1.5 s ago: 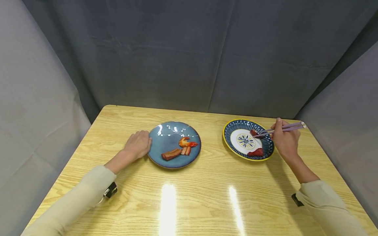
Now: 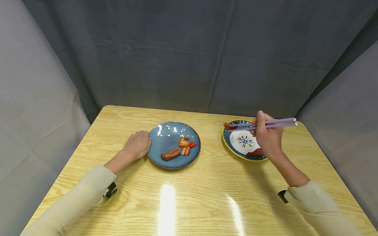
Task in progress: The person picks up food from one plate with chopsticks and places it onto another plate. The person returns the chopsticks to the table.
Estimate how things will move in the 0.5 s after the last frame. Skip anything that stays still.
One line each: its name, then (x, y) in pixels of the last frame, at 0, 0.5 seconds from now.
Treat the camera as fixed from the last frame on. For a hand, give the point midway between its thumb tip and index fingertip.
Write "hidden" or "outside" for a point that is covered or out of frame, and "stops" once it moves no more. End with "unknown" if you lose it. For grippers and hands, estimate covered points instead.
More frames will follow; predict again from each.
pair of purple chopsticks: (264, 125) (248, 125)
curled dark red octopus tentacle: (230, 127) (214, 126)
right hand: (259, 118) (244, 118)

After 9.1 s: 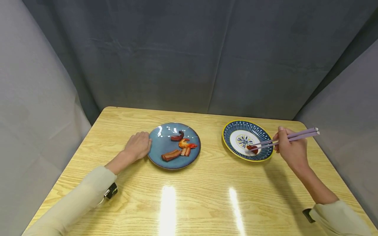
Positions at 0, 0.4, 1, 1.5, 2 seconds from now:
pair of purple chopsticks: (283, 139) (284, 138) (271, 132) (257, 129) hidden
small red chicken drumstick: (253, 149) (249, 145) (235, 139) (221, 136) hidden
right hand: (280, 133) (279, 131) (266, 125) (253, 122) unknown

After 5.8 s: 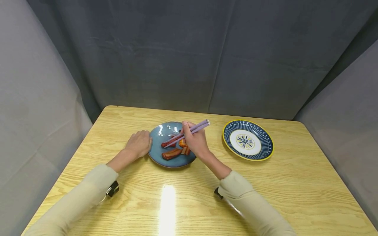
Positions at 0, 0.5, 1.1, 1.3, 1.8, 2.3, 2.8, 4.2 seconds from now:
pair of purple chopsticks: (187, 134) (188, 133) (199, 129) (204, 128) (223, 131) (229, 136) (224, 150) (214, 172)
right hand: (188, 128) (189, 127) (200, 123) (206, 123) (223, 125) (228, 131) (223, 147) (218, 168)

